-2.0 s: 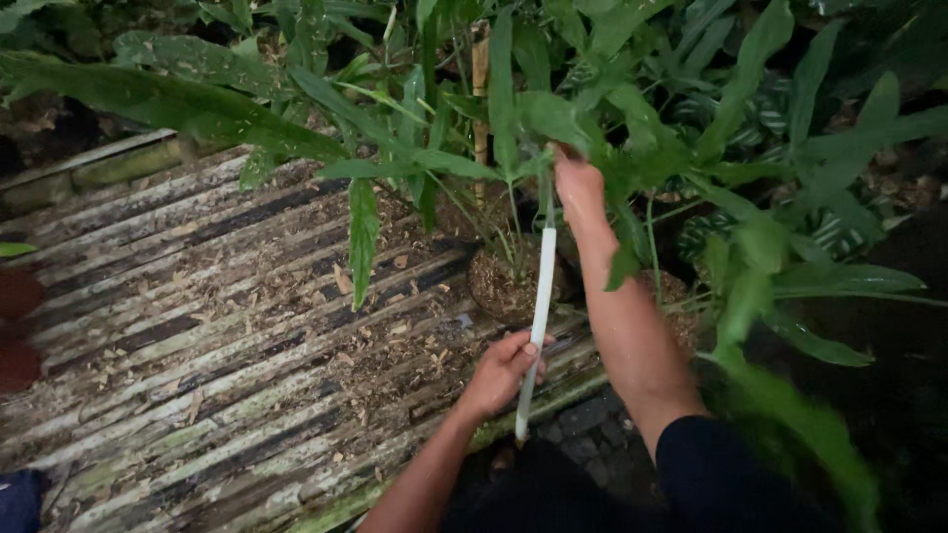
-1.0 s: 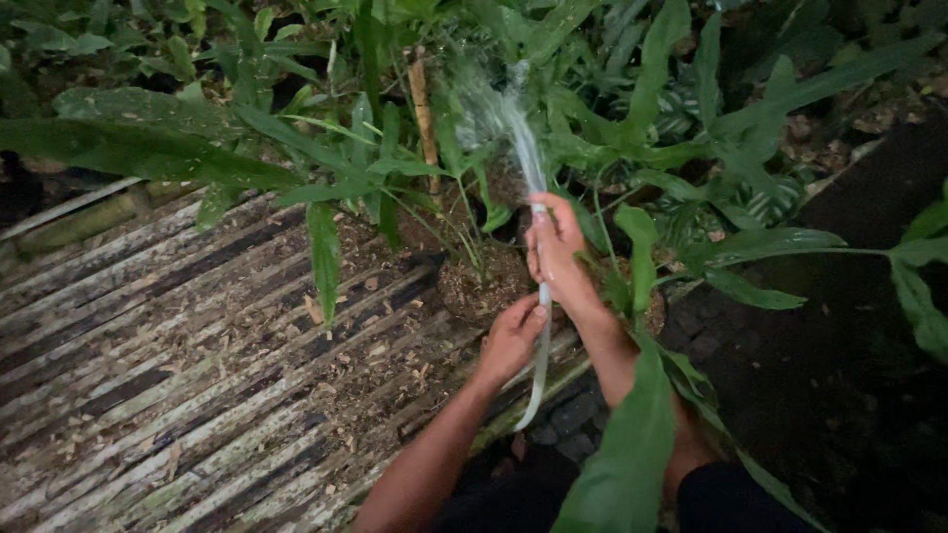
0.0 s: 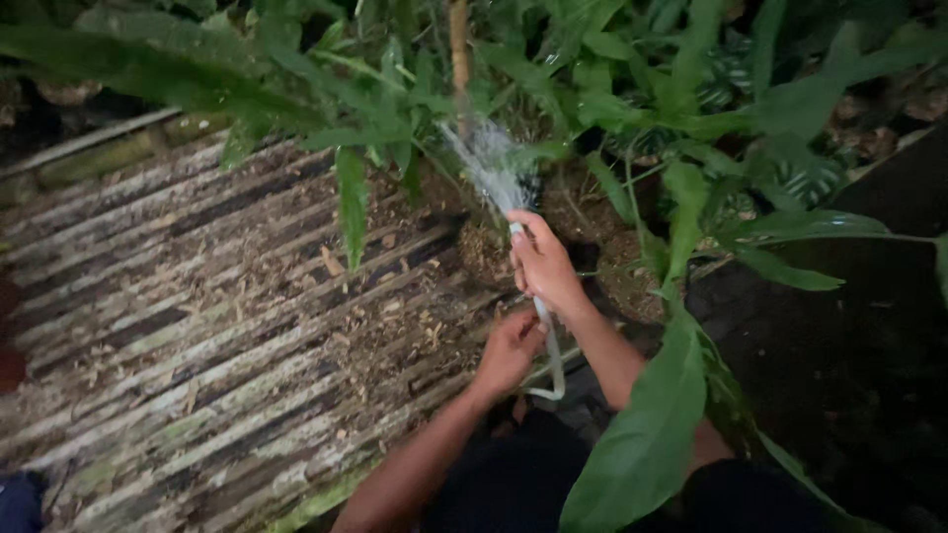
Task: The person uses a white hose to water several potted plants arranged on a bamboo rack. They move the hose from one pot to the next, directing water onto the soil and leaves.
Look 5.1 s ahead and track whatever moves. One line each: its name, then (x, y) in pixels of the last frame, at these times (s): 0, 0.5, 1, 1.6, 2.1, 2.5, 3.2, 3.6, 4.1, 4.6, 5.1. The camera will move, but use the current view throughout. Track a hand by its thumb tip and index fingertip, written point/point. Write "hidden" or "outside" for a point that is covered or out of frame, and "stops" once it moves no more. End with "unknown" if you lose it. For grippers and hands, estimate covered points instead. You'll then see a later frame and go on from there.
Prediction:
white hose: (542, 314) (515, 320) (484, 333) stops
left hand: (545, 327)/(552, 317) (518, 331)/(522, 333) (484, 338)/(493, 329) (479, 337)/(488, 326) (477, 340)/(488, 333) (484, 340)/(494, 330) stops
right hand: (516, 236)/(509, 220) (495, 253)/(491, 236) (473, 263)/(471, 243) (466, 263)/(464, 242) (458, 267)/(454, 248) (469, 264)/(466, 245) stops

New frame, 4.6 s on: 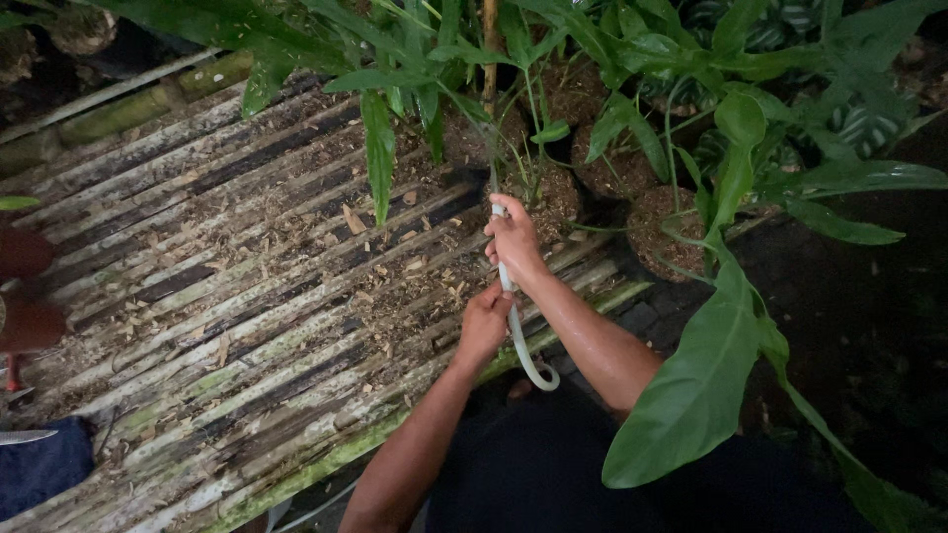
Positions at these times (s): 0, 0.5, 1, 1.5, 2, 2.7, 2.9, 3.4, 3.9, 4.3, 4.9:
white hose: (508, 290) (509, 290) (510, 290) (522, 273) (527, 264) (526, 258) stops
left hand: (509, 294)/(519, 288) (511, 293)/(520, 287) (511, 295)/(520, 295) (525, 286)/(528, 275) (529, 274)/(536, 262) (529, 266)/(535, 254) (530, 264)/(534, 249) (528, 265)/(529, 246) (527, 264)/(532, 248) (529, 264)/(535, 253) (528, 263)/(536, 258)
right hand: (496, 218)/(493, 198) (496, 219)/(493, 198) (496, 220)/(493, 199) (494, 197)/(486, 174) (501, 186)/(493, 164) (498, 179)/(489, 159) stops

